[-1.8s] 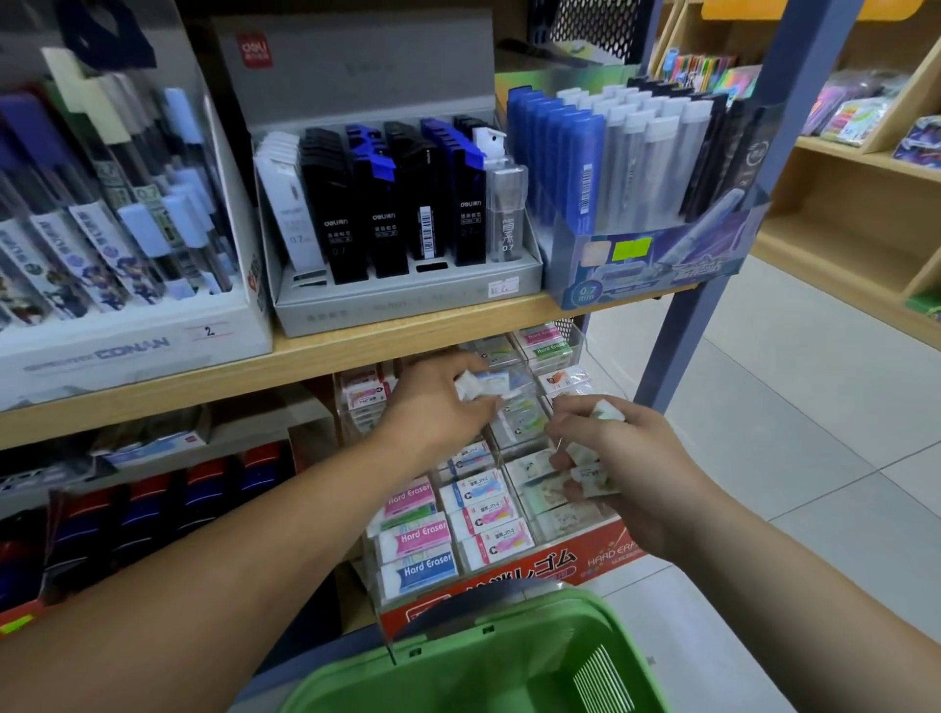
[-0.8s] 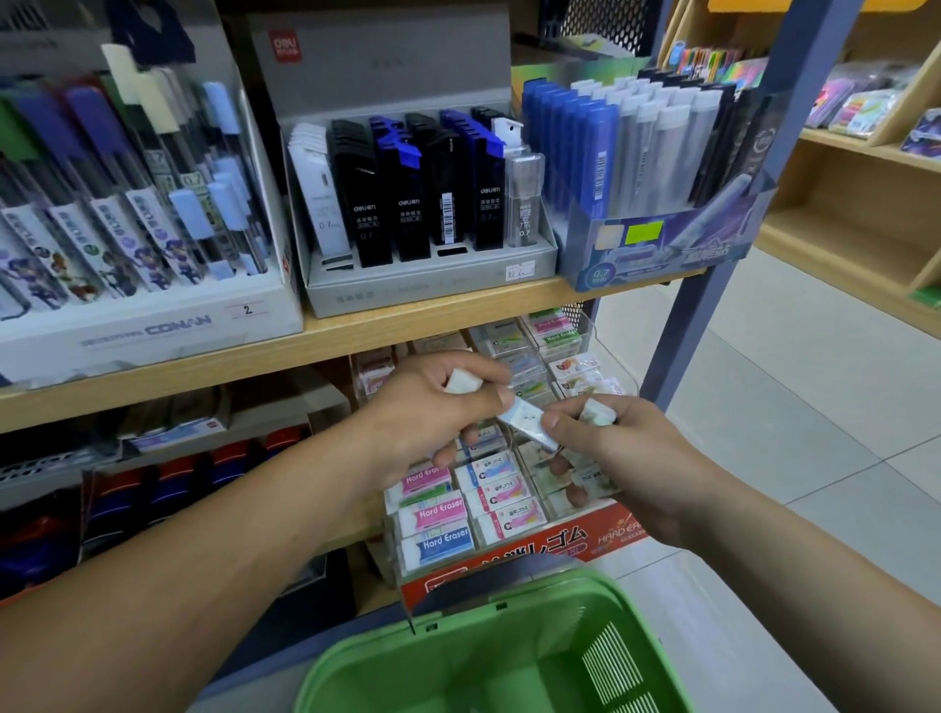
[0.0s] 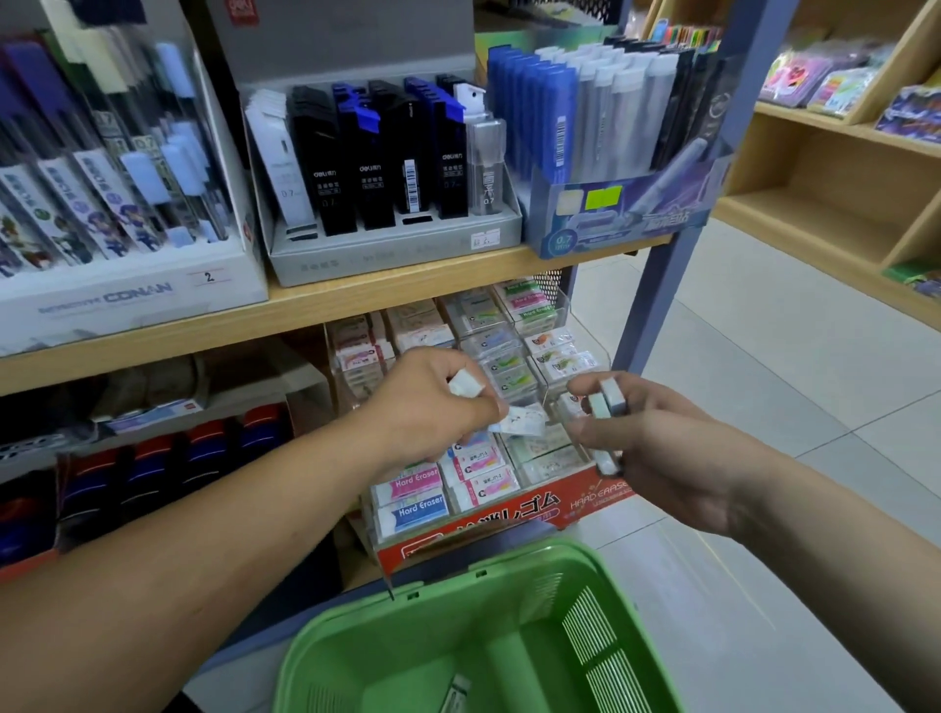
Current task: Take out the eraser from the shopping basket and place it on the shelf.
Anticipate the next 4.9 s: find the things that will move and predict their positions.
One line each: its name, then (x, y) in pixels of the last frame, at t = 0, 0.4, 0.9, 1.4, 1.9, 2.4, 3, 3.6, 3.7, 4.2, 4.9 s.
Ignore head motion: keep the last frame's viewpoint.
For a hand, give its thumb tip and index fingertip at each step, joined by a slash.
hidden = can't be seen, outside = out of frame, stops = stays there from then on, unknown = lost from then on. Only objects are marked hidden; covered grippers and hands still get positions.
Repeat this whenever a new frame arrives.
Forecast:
white eraser with pale blue sleeve: (519, 422) (552, 450) (549, 459) stops
white eraser with pale patterned sleeve: (466, 385) (518, 432) (518, 412) (514, 432) (525, 410) (535, 421) (540, 434) stops
white eraser with fruit print: hidden hidden hidden hidden hidden hidden hidden (485, 381) (488, 379) (546, 337) (555, 343)
white and light blue eraser: (603, 426) (629, 450) (603, 454) (592, 460) (617, 440) (629, 441) (606, 426) hidden hidden hidden (546, 365)
pale green eraser: (612, 394) (612, 396) (612, 399) (590, 399) (637, 395) (644, 395) (609, 399) (578, 403) (583, 398) (625, 376) (577, 386)
white eraser with picture sleeve: hidden hidden hidden hidden hidden hidden hidden (614, 393) (619, 388) (668, 371) (624, 382)
left hand: (502, 407)/(490, 408) (545, 447)/(534, 446) (520, 434)/(523, 368) (512, 414)/(519, 405) (519, 413)/(509, 397) (527, 414)/(529, 414) (540, 424)/(540, 416) (477, 370)/(478, 359) (483, 370)/(483, 362) (545, 330)/(539, 322) (546, 328)/(564, 295)
right hand: (563, 432)/(561, 395) (595, 388)/(566, 407) (547, 428)/(533, 405) (540, 428)/(538, 413) (581, 379)/(587, 402) (587, 379)/(592, 399) (592, 366)/(549, 398) (569, 395)/(556, 399) (576, 388)/(566, 399) (622, 368)/(612, 377) (562, 383)/(568, 385)

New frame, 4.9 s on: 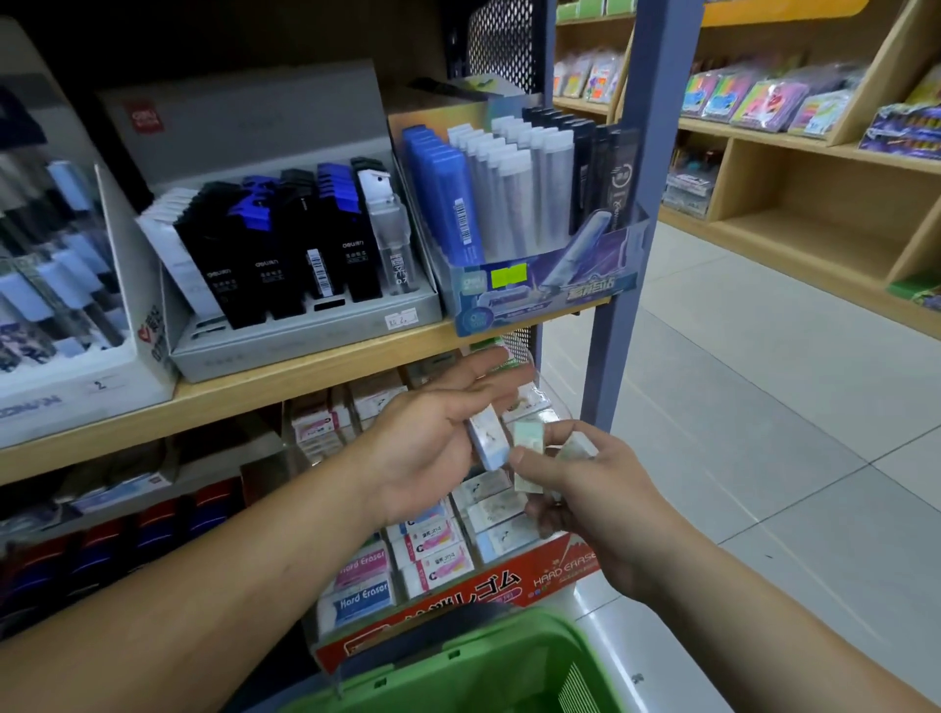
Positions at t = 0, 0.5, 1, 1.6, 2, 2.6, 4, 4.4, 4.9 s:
white and light blue eraser: (488, 437) (455, 474) (490, 494) (492, 512) hidden hidden hidden hidden hidden
pale green eraser: (528, 454) (523, 444) (550, 460) (525, 478) (503, 508) (504, 493) (479, 481) stops
white eraser with picture sleeve: (576, 448) (575, 440) (595, 468) (584, 466) (584, 495) (570, 498) (574, 507) stops
left hand: (492, 394)/(513, 356) (454, 468)/(451, 450) (477, 475)/(481, 484) (504, 473)/(508, 446) (521, 516)/(521, 469) (518, 503)/(503, 479) outside outside outside
right hand: (509, 454)/(521, 451) (507, 448)/(523, 442) (556, 461)/(540, 453) (534, 488)/(510, 474) (553, 468)/(528, 473) (574, 453)/(559, 456) outside outside outside

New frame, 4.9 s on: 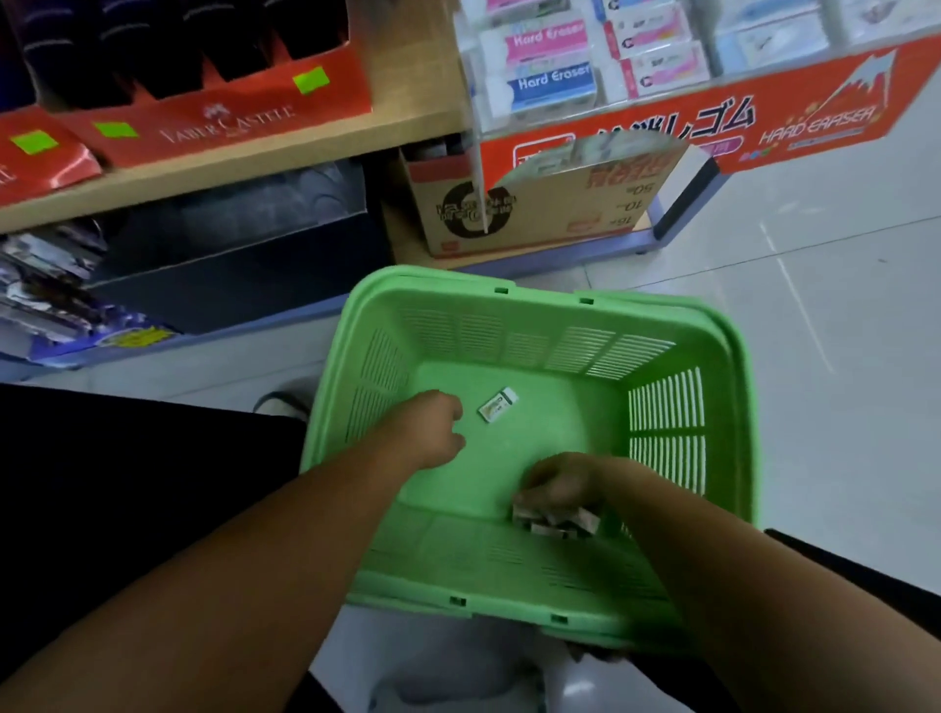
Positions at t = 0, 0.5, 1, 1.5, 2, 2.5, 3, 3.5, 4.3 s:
white eraser with green stripe: (497, 404) (487, 462) (477, 461) (466, 459) (454, 457) (435, 347) (395, 138) (536, 83) hidden
white eraser with pink stripe: (547, 519) (512, 509) (522, 509) (540, 511) (537, 426) (575, 290) (699, 14) outside outside
white eraser with pale yellow-green sleeve: hidden hidden hidden (515, 521) (507, 444) (534, 347) outside outside hidden
white eraser with pink stripe: (551, 528) hidden hidden hidden (556, 463) hidden hidden hidden hidden
white eraser with orange print: (582, 520) hidden hidden hidden (571, 458) (814, 362) outside outside outside
white eraser with pale printed sleeve: hidden hidden hidden hidden hidden (653, 248) outside outside outside
left hand: (463, 440)/(456, 412) (480, 469)/(489, 461) (504, 524)/(515, 499) (535, 514)/(527, 512) (502, 444)/(500, 455) (556, 326)/(522, 357) (509, 2)/outside outside outside
right hand: (521, 504)/(530, 506) (501, 536)/(516, 515) (517, 530)/(514, 507) (565, 527)/(558, 507) (537, 432)/(518, 419) (574, 309)/(582, 268) (688, 1)/outside outside outside

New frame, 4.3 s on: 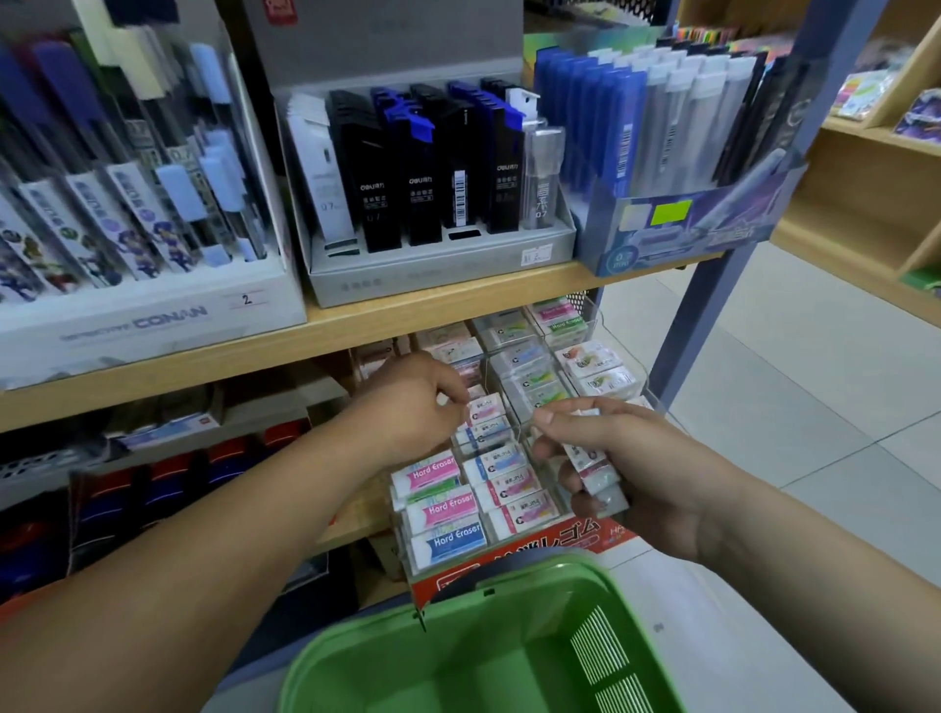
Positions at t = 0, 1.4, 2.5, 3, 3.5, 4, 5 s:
white eraser with green stripe: hidden hidden hidden hidden (505, 454) (508, 419) (477, 405)
white eraser with pale yellow-green sleeve: hidden (472, 395) (578, 470) (584, 477) stops
white eraser with pink stripe: (587, 457) (575, 454) (693, 488) (645, 449) (565, 481) (618, 454) (560, 431)
white eraser with orange print: (607, 494) hidden (702, 506) (670, 501) (580, 511) (636, 483) (587, 476)
white eraser with pale printed sleeve: (585, 416) (577, 410) (676, 430) (674, 435) (587, 447) (637, 409) (588, 404)
left hand: (472, 401)/(474, 400) (458, 382)/(459, 372) (593, 493)/(569, 481) (559, 475)/(578, 453) (511, 421)/(515, 372) (488, 435)/(486, 409) (471, 379)/(482, 372)
right hand: (529, 424)/(533, 426) (516, 421)/(535, 396) (672, 460)/(636, 446) (637, 459)/(621, 425) (526, 487)/(532, 443) (573, 422)/(587, 401) (554, 427)/(530, 394)

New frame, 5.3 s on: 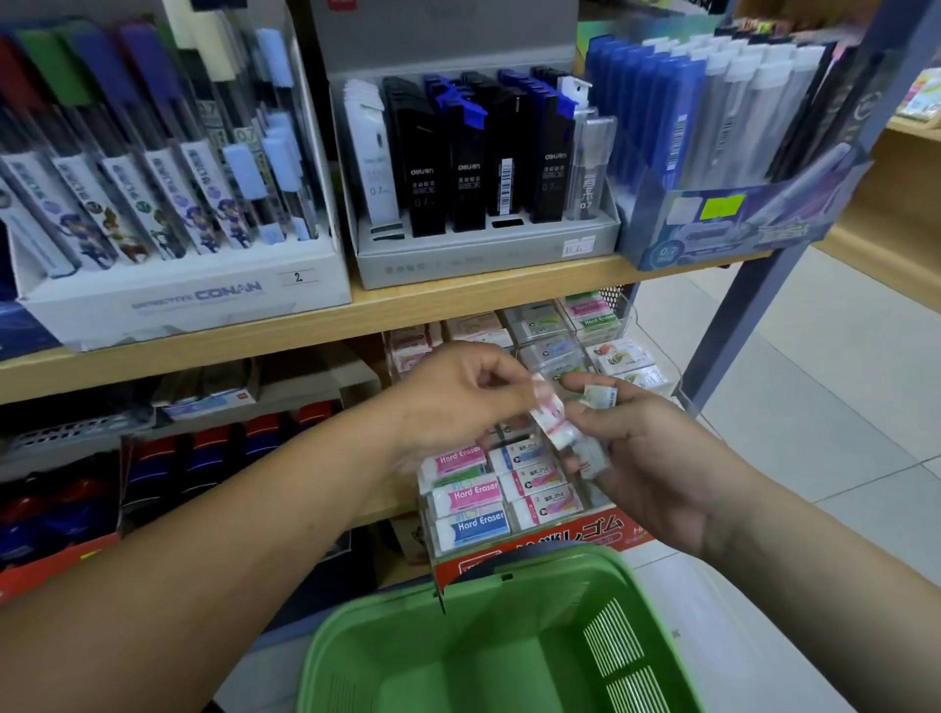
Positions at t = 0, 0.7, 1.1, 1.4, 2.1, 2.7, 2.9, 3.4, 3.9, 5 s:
white eraser with pink stripe: (551, 413) (513, 419) stops
white eraser with orange print: (590, 456) (559, 414) (542, 411) (586, 357) (627, 346) (621, 354) stops
white eraser with pale printed sleeve: (598, 397) (598, 398) (620, 390) (703, 381) (661, 381) (585, 428) (600, 425) (594, 420) stops
left hand: (546, 385)/(535, 389) (502, 400)/(513, 399) (535, 398)/(546, 371) (582, 350)/(574, 345) (635, 329)/(644, 332) (562, 436)/(571, 405) (579, 426)/(584, 413) (589, 436)/(582, 399) (588, 475)/(571, 467) (471, 554)/(453, 452)
right hand: (558, 421)/(547, 387) (560, 412)/(553, 387) (591, 398)/(583, 387) (669, 369)/(682, 378) (670, 407)/(646, 384) (618, 484)/(627, 434) (613, 491)/(616, 430) (608, 486)/(610, 426) (629, 486)/(620, 433) (551, 526)/(560, 404)

